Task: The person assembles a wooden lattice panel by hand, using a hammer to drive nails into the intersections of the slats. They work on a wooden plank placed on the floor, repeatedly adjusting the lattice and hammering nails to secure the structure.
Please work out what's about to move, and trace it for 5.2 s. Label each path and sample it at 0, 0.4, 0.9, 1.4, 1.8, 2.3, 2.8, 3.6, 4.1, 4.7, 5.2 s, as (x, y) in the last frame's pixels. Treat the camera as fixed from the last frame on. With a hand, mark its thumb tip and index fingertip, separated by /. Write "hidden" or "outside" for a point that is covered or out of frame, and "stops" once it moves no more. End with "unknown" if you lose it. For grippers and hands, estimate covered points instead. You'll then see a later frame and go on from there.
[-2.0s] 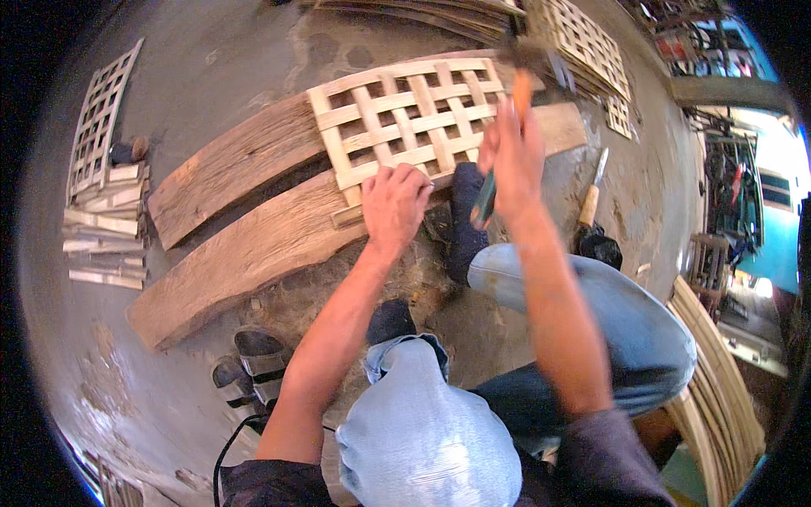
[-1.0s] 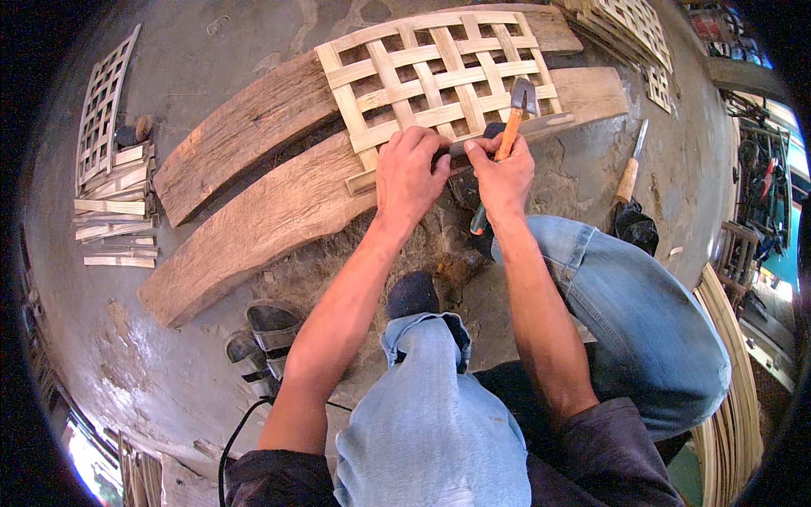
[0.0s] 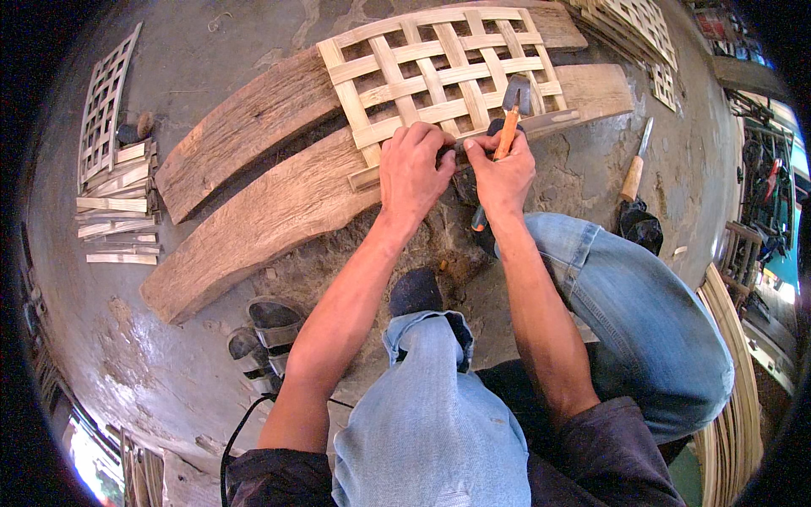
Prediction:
claw hammer with orange and teal handle: (508, 132) (504, 130) (501, 174) (492, 175) (497, 175) (488, 172) (496, 170) (492, 168) (502, 175) (510, 173) (499, 168)
left hand: (449, 156)/(446, 143) (456, 151)/(452, 144) (457, 149)/(453, 145) (455, 150)/(452, 144) (454, 151)/(449, 145) (456, 151)/(452, 144) (456, 150)/(451, 145) (456, 150)/(452, 142) (437, 163)/(428, 147) stops
right hand: (468, 143)/(491, 144) (466, 142)/(490, 143) (494, 183)/(489, 178) (487, 185)/(484, 189) (487, 186)/(486, 188) (485, 183)/(486, 184) (492, 180)/(491, 182) (493, 177)/(488, 182) (498, 183)/(490, 184) (498, 177)/(500, 176) (487, 179)/(493, 174)

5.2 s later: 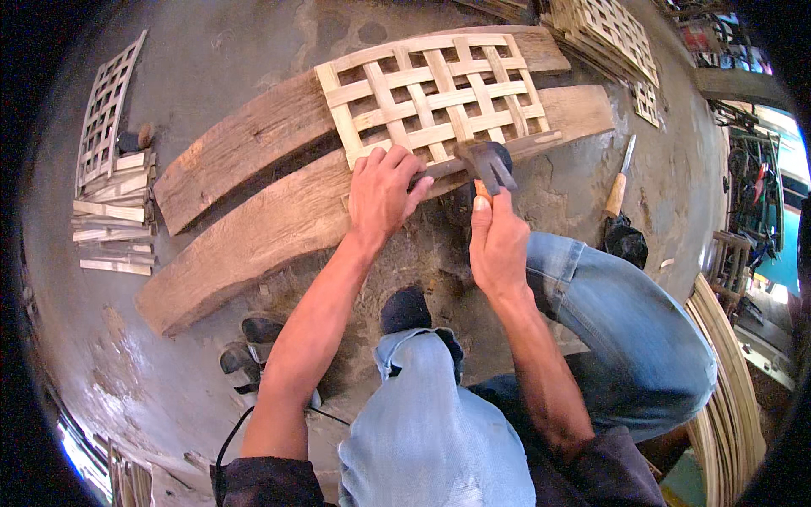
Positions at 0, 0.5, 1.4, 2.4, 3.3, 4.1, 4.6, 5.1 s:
left hand: (426, 186)/(416, 176) (427, 185)/(416, 173) (427, 186)/(415, 175) (426, 186)/(416, 173) (425, 186)/(413, 176) (416, 169)/(419, 124) (421, 176)/(420, 121) (419, 180)/(421, 123)

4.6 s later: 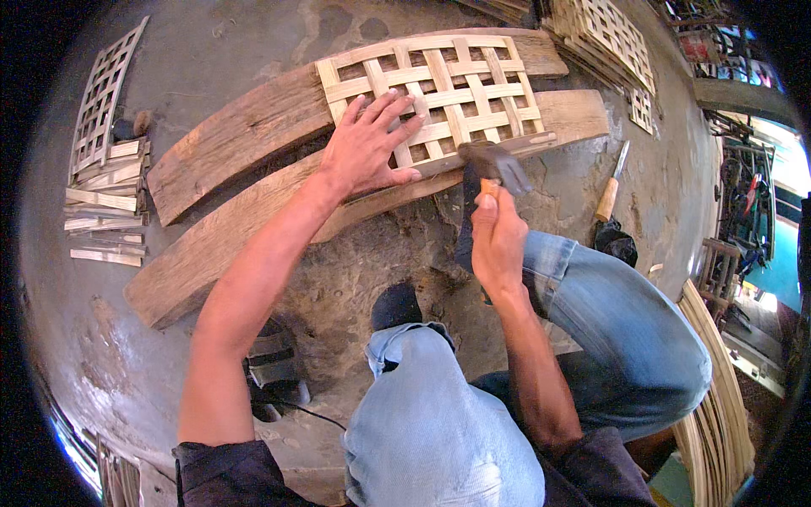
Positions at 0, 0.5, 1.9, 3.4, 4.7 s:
claw hammer with orange and teal handle: (489, 189) (490, 194) (470, 189) (484, 200) (478, 193)
right hand: (482, 194)/(480, 196) (478, 201)/(472, 199) (465, 195)/(470, 198) (475, 199)/(473, 206) (476, 200)/(470, 209)

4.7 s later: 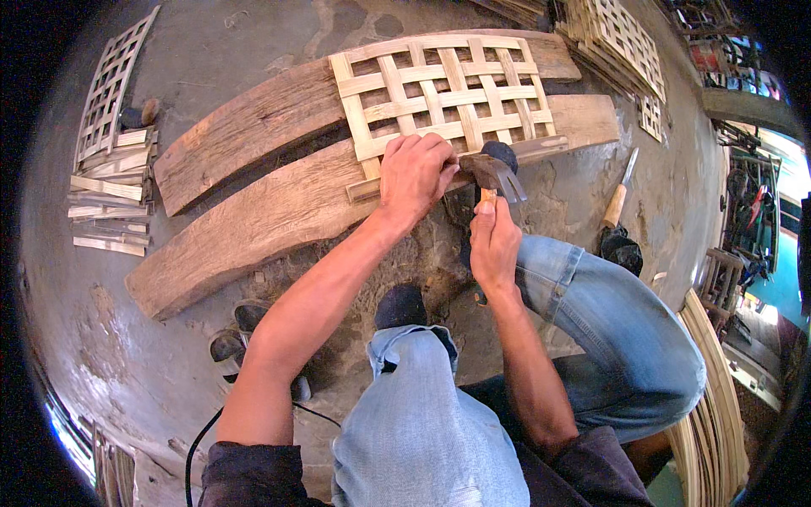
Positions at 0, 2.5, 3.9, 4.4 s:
claw hammer with orange and teal handle: (488, 195) outside (684, 87) (640, 30)
left hand: (453, 170)/(450, 160) outside (482, 162)/(484, 175) (486, 160)/(480, 185)

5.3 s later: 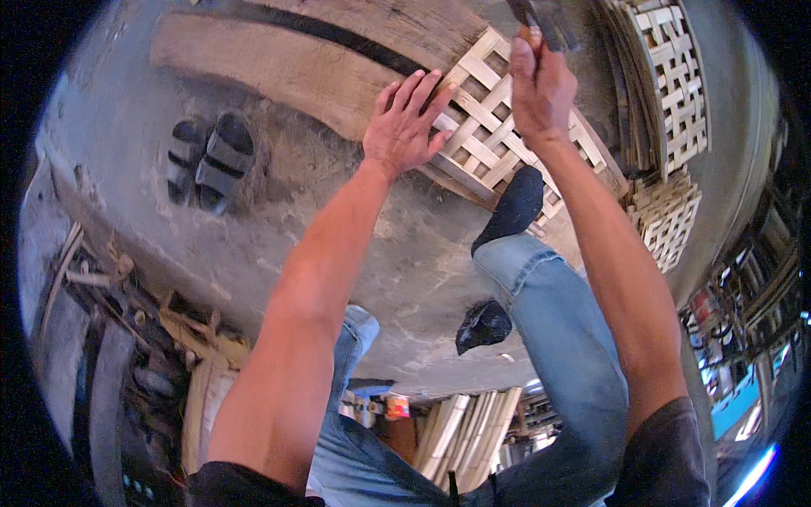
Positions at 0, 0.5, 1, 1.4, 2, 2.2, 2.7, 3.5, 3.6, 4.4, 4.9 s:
claw hammer with orange and teal handle: (532, 35) (538, 113) (470, 219) (481, 213) (488, 228) (484, 216) (473, 213) (468, 197) (459, 198) (470, 207) (481, 214)
left hand: (447, 132)/(453, 87) (450, 134)/(455, 87) (441, 124)/(453, 72) stops
right hand: (509, 42)/(523, 33) (527, 114)/(526, 112) (466, 219)/(467, 214) (473, 213)/(475, 207) (478, 224)/(479, 213) (482, 213)/(469, 206) (465, 206)/(461, 202) (457, 199)/(464, 206) (446, 202)/(456, 208) (455, 205)/(460, 205) (472, 212)/(474, 207)

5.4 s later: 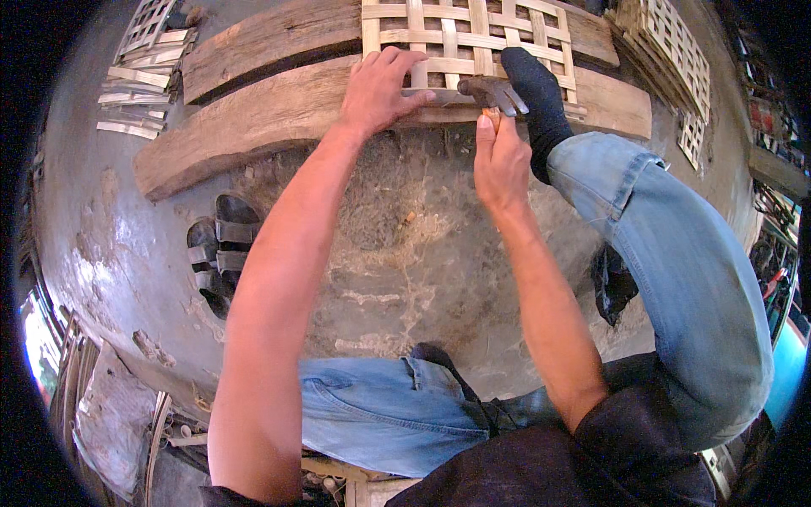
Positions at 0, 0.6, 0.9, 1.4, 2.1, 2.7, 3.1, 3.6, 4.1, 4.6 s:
claw hammer with orange and teal handle: (492, 115) (509, 113) (510, 115) (488, 101) (482, 110) (514, 108) (514, 124) (500, 92) (500, 100) (504, 123)
left hand: (435, 101)/(426, 53) (436, 98)/(428, 43) (435, 98)/(428, 39) (427, 86)/(416, 33) (424, 91)/(413, 32) (427, 96)/(417, 35) (426, 95)/(420, 34) (439, 101)/(439, 75) (455, 101)/(451, 93) (458, 102)/(452, 96)
right hand: (483, 118)/(488, 120) (496, 115)/(500, 119) (487, 116)/(495, 120) (472, 103)/(491, 113) (468, 116)/(481, 121) (504, 106)/(506, 114) (500, 122)/(494, 132) (466, 95)/(488, 93) (479, 105)/(488, 106) (485, 123)/(494, 118)

